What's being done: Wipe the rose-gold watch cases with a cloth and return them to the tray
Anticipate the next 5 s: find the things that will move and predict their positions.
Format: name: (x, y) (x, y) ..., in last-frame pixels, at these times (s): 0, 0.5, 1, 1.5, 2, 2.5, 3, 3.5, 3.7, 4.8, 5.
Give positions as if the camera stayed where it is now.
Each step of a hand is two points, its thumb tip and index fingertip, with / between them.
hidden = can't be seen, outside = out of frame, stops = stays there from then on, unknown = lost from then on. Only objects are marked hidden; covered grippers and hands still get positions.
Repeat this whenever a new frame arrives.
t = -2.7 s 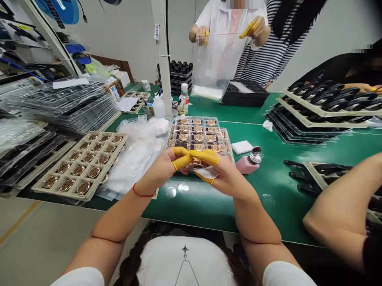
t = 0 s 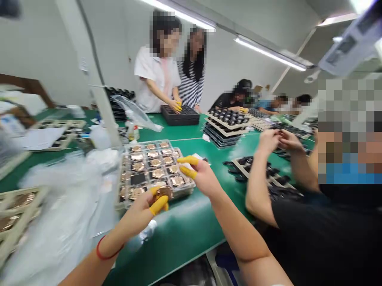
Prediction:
white wiping cloth: (187, 167) (156, 177) (166, 169) (169, 179) (166, 181) (171, 169) (159, 180) (175, 160) (165, 177) (159, 189) (165, 188)
rose-gold watch case: (164, 193) (150, 180) (159, 175) (156, 181) (155, 180) (153, 178) (152, 183) (153, 180) (151, 178) (152, 179) (153, 186)
left hand: (169, 197)/(168, 203) (152, 183)/(149, 191) (157, 182)/(164, 178) (151, 184)/(161, 180) (152, 184)/(161, 181) (157, 179)/(160, 175) (149, 182)/(151, 188) (155, 181)/(159, 175) (156, 182)/(160, 178) (150, 186)/(154, 183) (150, 188)/(156, 184)
right hand: (179, 166)/(175, 162) (152, 177)/(144, 175) (161, 166)/(157, 167) (157, 190)/(159, 186) (154, 194)/(155, 188) (171, 165)/(167, 161) (154, 181)/(148, 178) (169, 159)/(166, 159) (159, 179)/(155, 173) (154, 188)/(148, 190) (156, 191)/(155, 191)

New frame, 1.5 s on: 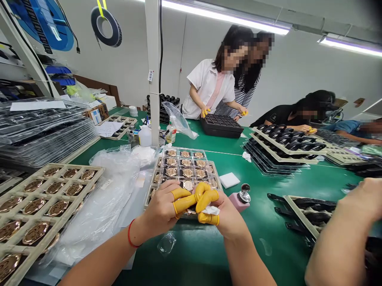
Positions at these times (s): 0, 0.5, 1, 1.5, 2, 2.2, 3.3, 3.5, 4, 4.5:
white wiping cloth: (211, 211) (207, 212) (213, 195) (195, 203) (218, 185) (206, 205) (195, 216) (202, 217) (212, 205) (204, 197)
rose-gold watch case: (193, 204) (192, 202) (188, 196) (186, 202) (189, 199) (188, 198) (187, 198) (188, 207) (191, 214) (192, 202)
left hand: (186, 203)/(197, 203) (187, 204)/(197, 204) (193, 200)/(196, 195) (183, 199)/(183, 205) (190, 201)/(196, 196) (191, 204)/(196, 199) (184, 204)/(188, 203) (184, 208)/(191, 204) (188, 215)/(200, 211) (191, 208)/(194, 206)
right hand: (196, 219)/(197, 214) (191, 224)/(192, 214) (214, 190)/(208, 182) (189, 200)/(184, 196) (212, 182)/(207, 179) (197, 204)/(195, 196) (188, 211)/(184, 213) (190, 216)/(191, 217) (208, 212)/(204, 203) (203, 195)/(194, 192)

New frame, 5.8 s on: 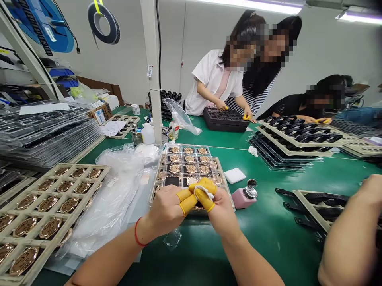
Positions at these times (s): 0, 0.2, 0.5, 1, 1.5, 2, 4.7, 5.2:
white wiping cloth: (204, 192) (223, 191) (208, 205) (197, 215) (215, 234) (204, 201) (257, 250) (206, 200)
rose-gold watch case: (196, 197) (198, 206) (191, 202) (189, 205) (191, 239) (188, 193) (208, 216) (190, 197)
left hand: (194, 204)/(197, 206) (194, 207)/(201, 200) (189, 200)/(195, 193) (184, 204)/(194, 203) (188, 231)/(197, 235) (193, 200)/(194, 179) (215, 230)/(209, 230) (194, 205)/(199, 205)
right hand: (194, 189)/(187, 188) (217, 185)/(204, 185) (199, 204)/(195, 201) (186, 214)/(188, 212) (201, 241)/(205, 237) (195, 202)/(197, 188) (245, 258)/(245, 244) (198, 200)/(196, 192)

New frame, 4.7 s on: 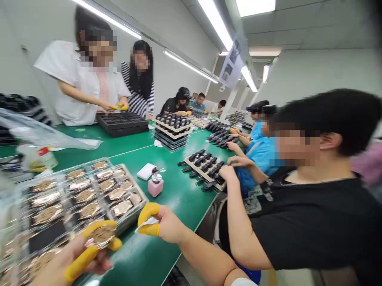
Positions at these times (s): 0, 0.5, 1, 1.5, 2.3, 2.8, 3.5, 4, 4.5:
white wiping cloth: (147, 224) (81, 226) (81, 214) (74, 226) (75, 243) (133, 172) (128, 178) (88, 211) (84, 212)
rose-gold watch case: (101, 236) (51, 241) (65, 231) (59, 232) (58, 244) outside (41, 235) stops
rose-gold watch case: (47, 214) (47, 214) (47, 214) (47, 214) (47, 214) (47, 214) (46, 215) (67, 219) (66, 218)
left hand: (108, 244)/(113, 247) (49, 250)/(80, 237) (74, 238)/(87, 233) (70, 236)/(80, 245) (58, 242)/(74, 238) outside/(5, 223) (48, 216)/(46, 213) (76, 223)/(84, 212) (74, 224)/(78, 223)
right hand: (135, 240)/(142, 227) (70, 234)/(62, 229) (75, 209)/(66, 221) (67, 228)/(53, 223) (59, 256)/(53, 259) (127, 169)/(129, 169) (119, 176)/(118, 172) (84, 212)/(65, 207) (73, 205)/(69, 215)

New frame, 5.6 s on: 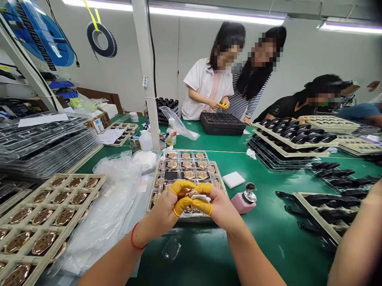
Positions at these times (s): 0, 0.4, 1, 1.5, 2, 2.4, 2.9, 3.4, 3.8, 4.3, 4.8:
white wiping cloth: (200, 198) (201, 193) (208, 199) (204, 201) (207, 213) (210, 204) (226, 206) (207, 204) (210, 202) (212, 200) (196, 209)
rose-gold watch case: (190, 195) (194, 196) (194, 203) (192, 202) (191, 207) (191, 203) (189, 201) (193, 200) (194, 203) (200, 208) (190, 203)
left hand: (191, 201)/(193, 188) (192, 199)/(200, 191) (204, 211)/(201, 210) (187, 200)/(192, 198) (193, 211)/(191, 209) (196, 207)/(198, 203) (192, 202)/(190, 204) (200, 209)/(199, 205) (197, 210)/(199, 210) (193, 209)/(199, 205) (188, 203)/(193, 201)
right hand: (189, 203)/(187, 198) (200, 184)/(194, 184) (198, 198)/(193, 189) (194, 203)/(192, 201) (193, 217)/(192, 210) (198, 206)/(197, 200) (215, 205)/(207, 192) (197, 206)/(198, 197) (195, 214)/(201, 206) (209, 200)/(204, 200) (193, 207)/(191, 205)

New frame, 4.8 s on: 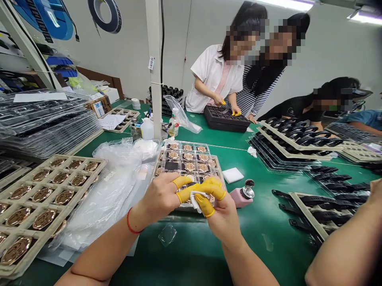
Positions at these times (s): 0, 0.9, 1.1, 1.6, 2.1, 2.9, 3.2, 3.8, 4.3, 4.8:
white wiping cloth: (199, 199) (219, 206) (208, 217) (212, 191) (210, 201) (218, 175) (236, 177) (217, 180) (207, 189) (220, 179)
rose-gold watch case: (192, 193) (198, 221) (197, 194) (191, 195) (193, 197) (174, 165) stops
rose-gold watch case: (173, 156) (173, 156) (173, 156) (173, 156) (173, 156) (173, 156) (173, 156) (174, 154) (195, 186) (198, 193)
left hand: (191, 193)/(195, 191) (192, 215)/(203, 213) (193, 197)/(198, 187) (201, 208)/(199, 189) (192, 199)/(199, 193) (169, 168)/(169, 168) (171, 164)/(167, 169) (180, 155)/(177, 156) (195, 190)/(198, 192) (199, 195)/(199, 199)
right hand: (196, 197)/(193, 195) (209, 213)/(214, 213) (205, 211)/(212, 212) (208, 191)/(200, 184) (202, 198)/(204, 191) (215, 173)/(212, 168) (240, 169)/(231, 168) (215, 174)/(213, 168) (202, 189)/(198, 182) (221, 172)/(211, 173)

